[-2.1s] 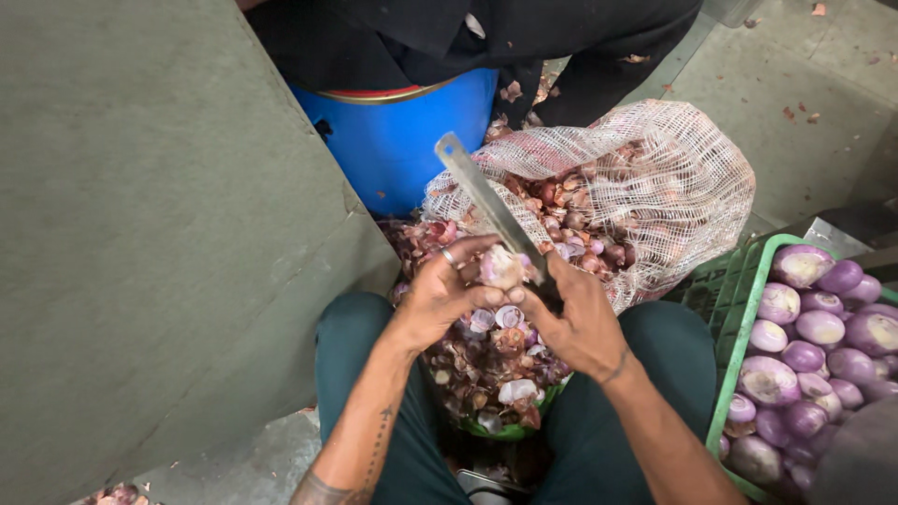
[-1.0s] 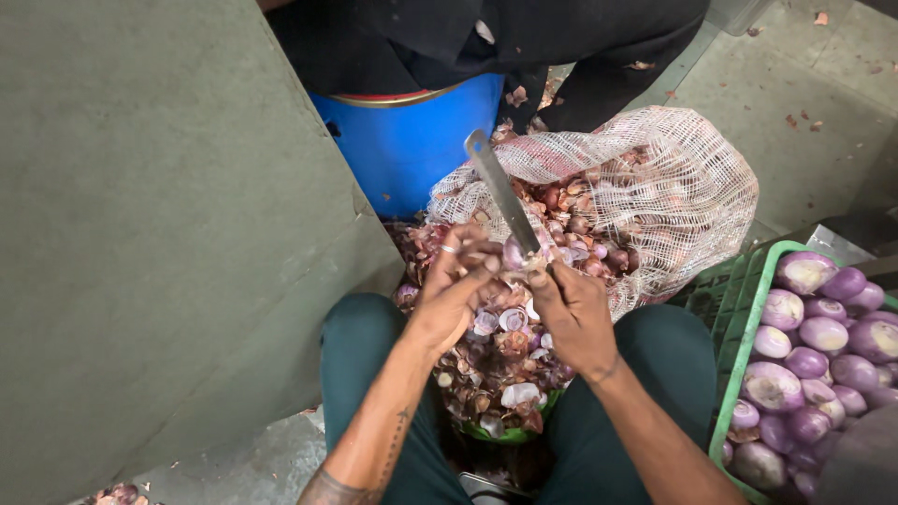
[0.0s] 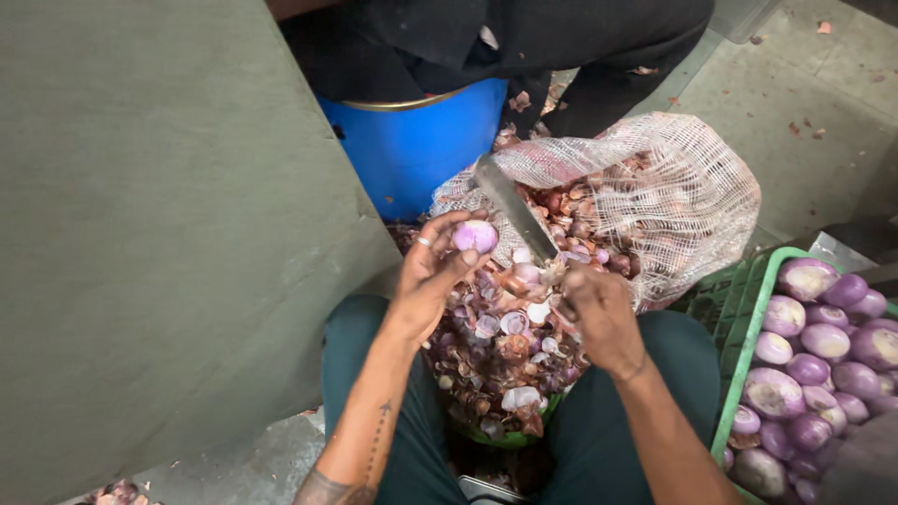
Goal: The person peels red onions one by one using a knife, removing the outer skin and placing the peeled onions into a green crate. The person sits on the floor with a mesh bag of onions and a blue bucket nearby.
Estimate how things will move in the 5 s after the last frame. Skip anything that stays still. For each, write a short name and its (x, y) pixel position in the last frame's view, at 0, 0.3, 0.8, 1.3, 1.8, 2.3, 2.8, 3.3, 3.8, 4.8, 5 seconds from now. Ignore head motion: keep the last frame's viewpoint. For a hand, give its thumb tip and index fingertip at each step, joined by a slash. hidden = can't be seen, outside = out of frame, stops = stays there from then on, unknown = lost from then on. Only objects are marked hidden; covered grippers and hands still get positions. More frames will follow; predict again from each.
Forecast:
long steel knife with dark handle: (535, 236) (543, 226) (517, 238) (506, 239) (505, 240) (538, 237) (554, 234) (560, 234) (555, 232) (589, 225) (568, 229)
medium red onion: (474, 237) (488, 252) (491, 258) (487, 254) (484, 252) (517, 279) (519, 281) (503, 266) (500, 269) (517, 288) (506, 277)
left hand: (477, 255)/(472, 219) (490, 278)/(480, 236) (506, 285)/(478, 253) (505, 277)/(473, 247) (505, 275)/(479, 244) (516, 306)/(520, 271) (516, 296)/(522, 260) (506, 277)/(507, 248) (510, 283)/(500, 255) (509, 289)/(522, 264) (516, 294)/(517, 251)
right hand: (574, 268)/(570, 306) (546, 271)/(558, 275) (540, 273)/(550, 283) (534, 273)/(542, 286) (536, 275)/(541, 289) (543, 286)/(534, 274) (541, 286)/(534, 278) (525, 289)/(526, 256) (533, 294)/(523, 255) (547, 288)/(542, 270) (534, 286)/(533, 260)

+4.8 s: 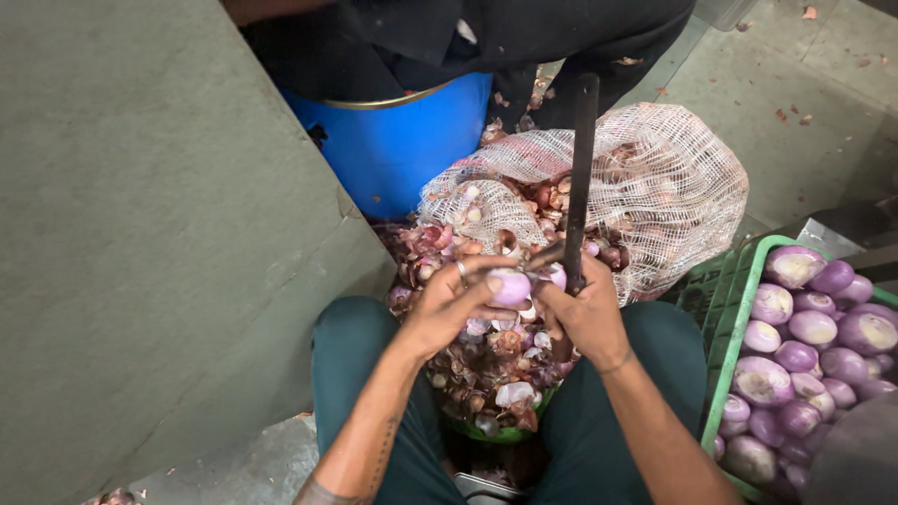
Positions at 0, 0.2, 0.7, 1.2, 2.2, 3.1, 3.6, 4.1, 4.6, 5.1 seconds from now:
long steel knife with dark handle: (577, 222) (555, 226) (566, 224) (524, 251) (519, 265) (659, 250) (655, 226) (518, 235) (500, 245) (502, 240)
medium red onion: (507, 288) (495, 276) (503, 280) (435, 245) hidden hidden hidden hidden hidden hidden
small red onion: hidden hidden hidden hidden hidden hidden (573, 247) (483, 255) (495, 280) (497, 280)
left hand: (498, 289)/(512, 263) (506, 293)/(506, 249) (502, 292)/(505, 260) (421, 243)/(442, 231) outside (580, 258)/(598, 246) (574, 265)/(573, 233) (475, 262)/(484, 234) (486, 296)/(497, 257) (488, 296)/(496, 259)
right hand: (537, 286)/(531, 268) (524, 285)/(522, 259) (533, 285)/(533, 267) (513, 283)/(527, 251) (527, 293)/(529, 282) (691, 218)/(653, 214) (659, 231)/(639, 220) (527, 275)/(535, 279) (496, 291)/(499, 274) (497, 290)/(505, 278)

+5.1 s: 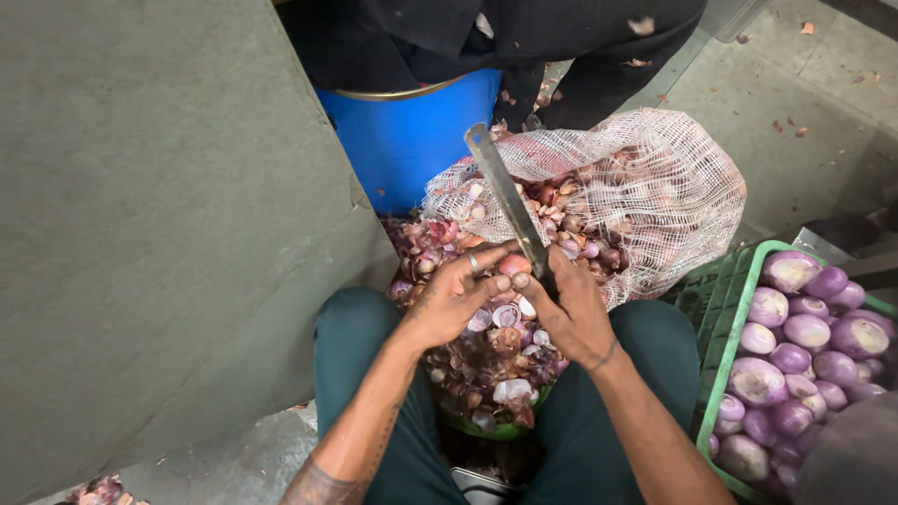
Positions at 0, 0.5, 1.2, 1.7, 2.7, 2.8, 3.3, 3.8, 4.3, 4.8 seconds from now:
long steel knife with dark handle: (522, 227) (527, 225) (520, 231) (543, 220) (529, 223) (526, 235) (599, 218) (580, 217) (531, 223) (569, 235)
small red onion: (514, 268) (516, 264) (516, 262) (486, 239) (508, 271) (511, 277) (506, 264) (501, 264) (511, 270) (518, 272)
left hand: (505, 283)/(513, 248) (508, 277)/(518, 242) (511, 274)/(515, 239) (481, 248)/(475, 217) (503, 276)/(517, 253) (504, 279)/(516, 254) (494, 262)/(506, 246) (496, 268)/(508, 246) (499, 280)/(516, 249) (507, 287)/(522, 253)
right hand: (517, 277)/(523, 266) (519, 269)/(529, 270) (524, 263)/(529, 277) (557, 254)/(546, 274) (511, 291)/(531, 259) (512, 294)/(526, 271) (555, 258)/(565, 249) (546, 268)/(554, 265) (517, 291)/(541, 269) (536, 281)/(542, 268)

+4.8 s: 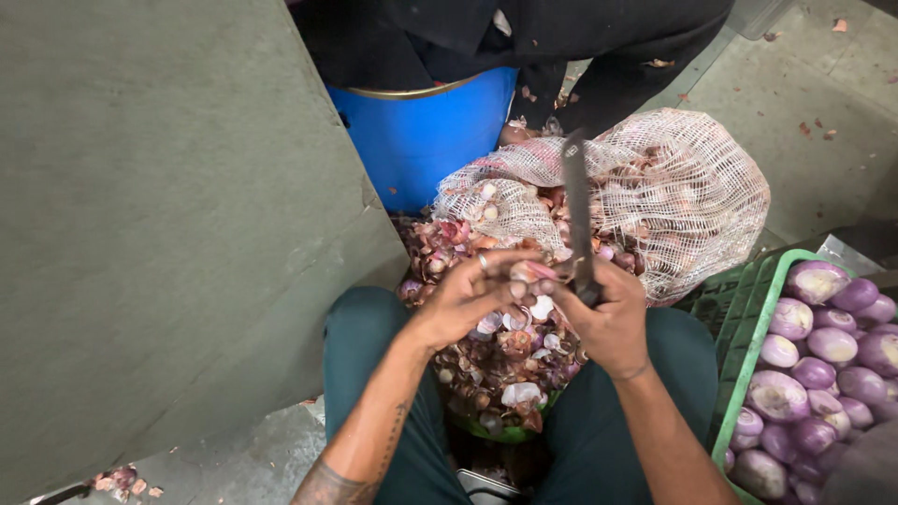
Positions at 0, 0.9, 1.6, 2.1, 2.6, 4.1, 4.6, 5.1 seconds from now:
long steel knife with dark handle: (581, 238) (533, 236) (545, 220) (533, 237) (532, 250) (543, 241) (533, 251) (541, 244)
small red onion: (528, 275) (526, 275) (498, 242) (522, 266) (518, 274) (509, 253) (520, 270) (510, 255)
left hand: (517, 290)/(533, 255) (519, 292)/(533, 257) (496, 259)/(498, 226) (509, 271)/(519, 243) (515, 279)/(519, 253) (503, 264)/(504, 238) (508, 271)/(522, 250) (507, 267)/(510, 242)
right hand: (546, 284)/(553, 271) (538, 281)/(533, 267) (579, 254)/(558, 284) (533, 279)/(544, 280) (535, 278)/(534, 282) (553, 268)/(558, 298) (532, 279)/(540, 280) (551, 267)/(556, 296)

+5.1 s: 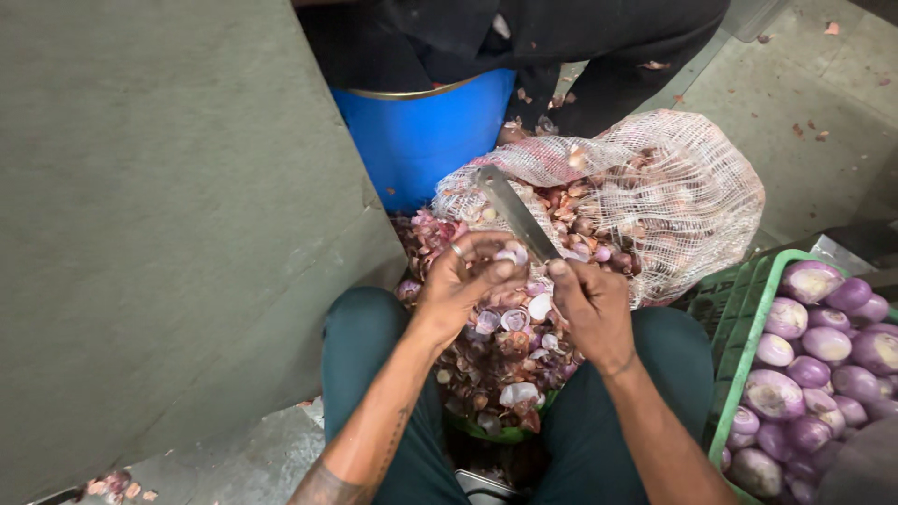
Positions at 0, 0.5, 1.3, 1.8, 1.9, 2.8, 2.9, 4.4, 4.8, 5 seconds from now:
long steel knife with dark handle: (540, 245) (519, 257) (527, 253) (539, 239) (533, 250) (535, 260) (548, 238) (549, 232) (574, 229) (558, 227)
small red onion: (509, 257) (507, 274) (513, 273) (514, 266) (519, 279) (496, 249) (502, 256) (521, 273) (526, 277) (518, 274)
left hand: (506, 268)/(509, 243) (512, 279)/(515, 251) (516, 281)/(512, 257) (493, 268)/(514, 248) (496, 273)/(519, 254) (481, 254)/(494, 238) (490, 267)/(495, 237) (520, 288)/(520, 254) (518, 282)/(526, 259) (525, 285)/(527, 258)
right hand: (550, 268)/(555, 297) (525, 282)/(545, 295) (538, 280)/(546, 297) (538, 280)/(548, 289) (530, 287)/(536, 281) (553, 278)/(557, 311) (556, 269)/(559, 297) (537, 286)/(535, 258) (551, 281)/(547, 260) (547, 285)/(550, 270)

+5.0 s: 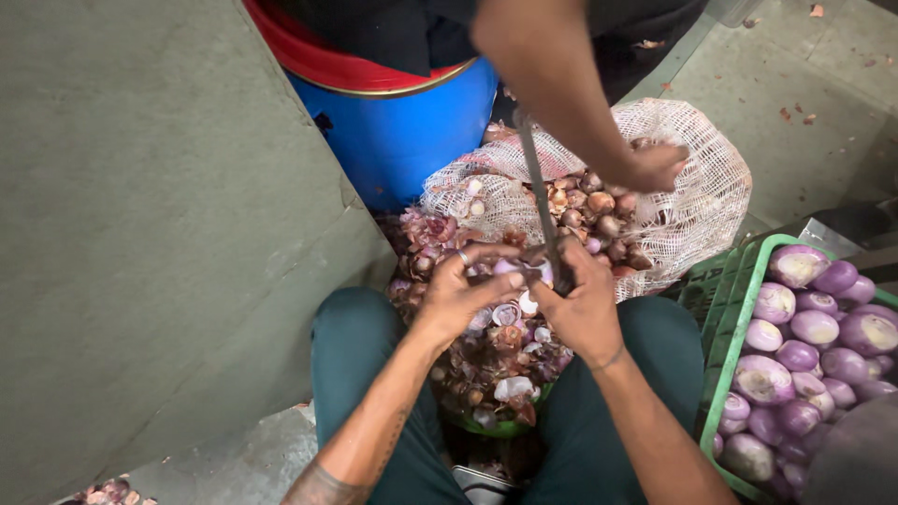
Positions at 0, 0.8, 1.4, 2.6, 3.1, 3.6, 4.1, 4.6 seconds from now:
long steel knife with dark handle: (546, 222) (505, 265) (517, 293) (652, 214) (549, 215) (523, 232) (517, 241) (513, 235)
small red onion: (508, 271) (605, 279) hidden hidden hidden hidden hidden hidden
pink and tan onion: hidden hidden hidden (580, 227) (494, 259) (487, 266) (500, 272) (503, 273)
left hand: (515, 281)/(516, 254) (581, 266)/(619, 253) outside (583, 216)/(586, 210) (478, 237)/(504, 235) (466, 269)/(490, 241) (480, 280)/(502, 246) (486, 280)/(505, 247)
right hand: (537, 280)/(539, 265) (518, 300)/(526, 283) (516, 319)/(527, 309) (628, 237)/(637, 222) (541, 261)/(542, 249) (513, 294)/(540, 290) (498, 303)/(525, 280) (501, 302)/(523, 280)

